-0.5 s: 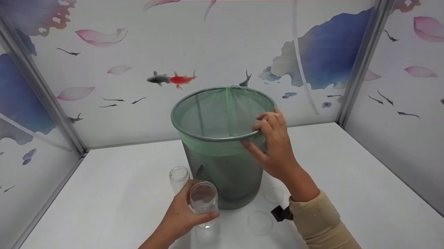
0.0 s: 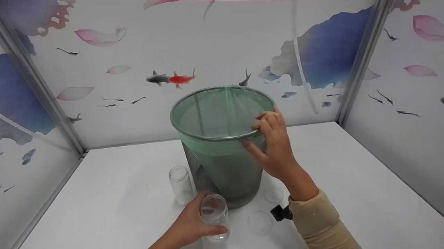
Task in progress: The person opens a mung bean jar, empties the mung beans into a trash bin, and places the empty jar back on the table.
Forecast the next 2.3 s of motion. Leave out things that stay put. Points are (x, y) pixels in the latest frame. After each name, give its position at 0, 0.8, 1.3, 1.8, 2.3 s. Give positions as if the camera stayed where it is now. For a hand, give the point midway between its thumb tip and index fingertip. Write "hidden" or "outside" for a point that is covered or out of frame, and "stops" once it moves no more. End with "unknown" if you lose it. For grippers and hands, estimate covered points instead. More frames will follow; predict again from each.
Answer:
left hand: (225, 210) (226, 214) (209, 195) (159, 166) (145, 169)

